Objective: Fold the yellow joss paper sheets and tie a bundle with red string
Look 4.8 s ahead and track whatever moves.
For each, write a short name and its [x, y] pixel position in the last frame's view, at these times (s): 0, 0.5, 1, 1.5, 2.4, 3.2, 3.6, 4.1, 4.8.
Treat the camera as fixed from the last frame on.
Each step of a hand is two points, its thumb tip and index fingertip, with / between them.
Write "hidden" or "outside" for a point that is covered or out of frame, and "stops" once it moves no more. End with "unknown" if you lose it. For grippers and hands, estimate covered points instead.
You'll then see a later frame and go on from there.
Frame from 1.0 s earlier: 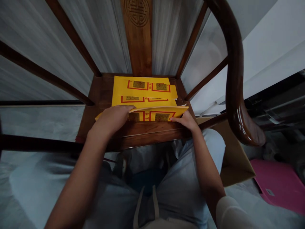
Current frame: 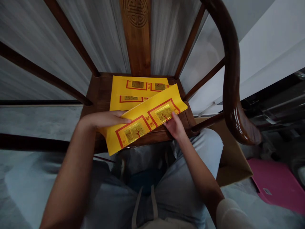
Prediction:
stack of yellow joss paper: [147, 121] [149, 121] [162, 117] [149, 129] [149, 124] [148, 125] [148, 125] [148, 125] [145, 133]
right hand: [171, 110]/[166, 109] [166, 112]/[163, 110] [165, 115]/[162, 113] [153, 129]/[151, 128] [158, 114]/[161, 115] [156, 115]/[157, 117] [157, 113]/[157, 116] [158, 113]/[158, 115] [174, 114]/[171, 112]

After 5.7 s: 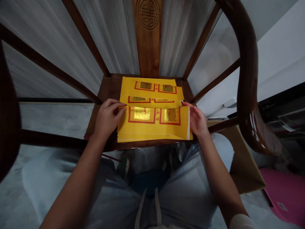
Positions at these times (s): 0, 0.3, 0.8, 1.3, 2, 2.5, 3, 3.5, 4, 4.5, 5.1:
yellow joss paper sheet: [155, 121] [159, 124] [163, 112] [153, 120] [153, 123] [153, 126] [156, 124] [157, 124] [158, 125] [155, 119] [158, 119]
left hand: [126, 108]/[127, 108] [130, 106]/[131, 106] [140, 111]/[140, 110] [136, 104]/[143, 111] [144, 112]/[141, 109] [142, 112]/[140, 111] [143, 116]/[139, 112] [141, 114]/[139, 113] [142, 116]/[139, 113] [136, 111]/[134, 107] [137, 113]/[134, 111]
right hand: [193, 106]/[180, 103] [174, 117]/[169, 113] [176, 105]/[172, 107] [160, 110]/[160, 110] [166, 112]/[165, 111] [168, 117]/[170, 118] [171, 115]/[174, 115] [171, 116]/[174, 115] [172, 112]/[176, 109] [173, 117]/[177, 115] [179, 116]/[182, 115]

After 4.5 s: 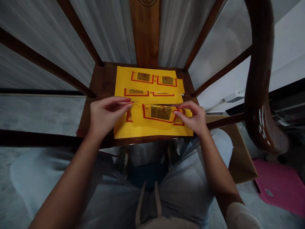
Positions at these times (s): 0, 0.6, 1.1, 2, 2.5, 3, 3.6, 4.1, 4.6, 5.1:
yellow joss paper sheet: [154, 114] [157, 115] [156, 110] [159, 114] [155, 120] [157, 124] [157, 116] stops
left hand: [133, 106]/[130, 101] [133, 107]/[131, 106] [128, 103]/[125, 102] [133, 108]/[131, 106] [134, 109]/[131, 107] [139, 114]/[135, 105] [135, 111]/[130, 102] [134, 111]/[130, 101] [137, 114]/[140, 112] [140, 115]/[140, 112]
right hand: [173, 112]/[178, 110] [180, 111]/[183, 111] [177, 114]/[180, 107] [182, 106]/[186, 101] [177, 106]/[176, 106] [176, 107]/[177, 108] [178, 107]/[180, 111] [180, 110]/[177, 112] [177, 114]/[177, 112] [177, 115]/[178, 113]

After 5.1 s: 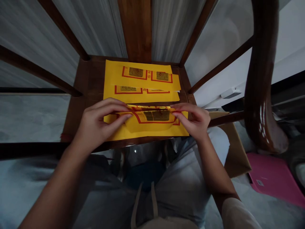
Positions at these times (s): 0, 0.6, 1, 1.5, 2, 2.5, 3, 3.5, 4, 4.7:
yellow joss paper sheet: [152, 116] [150, 116] [151, 115] [150, 116] [153, 115] [153, 119] [154, 120] [154, 121] [154, 122] [148, 118]
left hand: [131, 116]/[131, 113] [132, 120]/[131, 119] [128, 115]/[132, 114] [125, 109]/[122, 100] [129, 111]/[124, 99] [128, 108]/[127, 106] [131, 110]/[126, 107] [128, 110]/[126, 107] [131, 111]/[127, 108] [121, 108]/[121, 107]
right hand: [172, 115]/[173, 113] [167, 120]/[170, 119] [168, 120]/[178, 118] [178, 110]/[182, 105] [180, 109]/[186, 99] [180, 106]/[185, 96] [179, 105]/[185, 96] [177, 104]/[179, 99] [176, 105]/[178, 107] [170, 111]/[171, 113]

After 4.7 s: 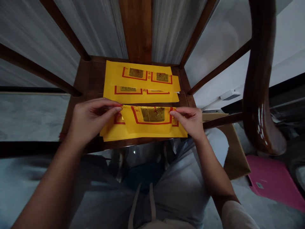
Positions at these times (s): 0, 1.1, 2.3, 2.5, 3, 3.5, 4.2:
yellow joss paper sheet: [148, 118] [149, 124] [135, 130] [133, 131] [134, 134] [144, 125] [145, 124]
left hand: [121, 108]/[120, 107] [140, 112]/[142, 112] [148, 105]/[149, 108] [151, 108]/[151, 112] [156, 112]/[155, 116] [130, 117]/[130, 116] [126, 123]/[126, 115]
right hand: [169, 112]/[171, 114] [167, 108]/[166, 109] [149, 123]/[158, 134] [148, 130]/[161, 141] [149, 126]/[158, 133] [161, 115]/[160, 124] [160, 115]/[161, 122]

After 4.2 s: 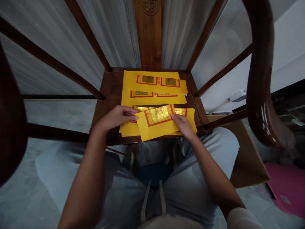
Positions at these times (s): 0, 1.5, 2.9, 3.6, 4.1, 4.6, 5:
yellow joss paper sheet: [156, 122] [155, 129] [160, 126] [153, 121] [148, 121] [151, 121] [150, 121]
left hand: [140, 120]/[140, 114] [142, 120]/[138, 117] [160, 133]/[159, 118] [157, 133]/[161, 126] [143, 129]/[145, 122] [155, 122]/[155, 110] [153, 121]/[151, 108]
right hand: [169, 113]/[170, 121] [149, 127]/[143, 119] [171, 131]/[169, 117] [166, 125]/[160, 117] [154, 120]/[151, 113] [156, 120]/[150, 114] [155, 125]/[152, 111]

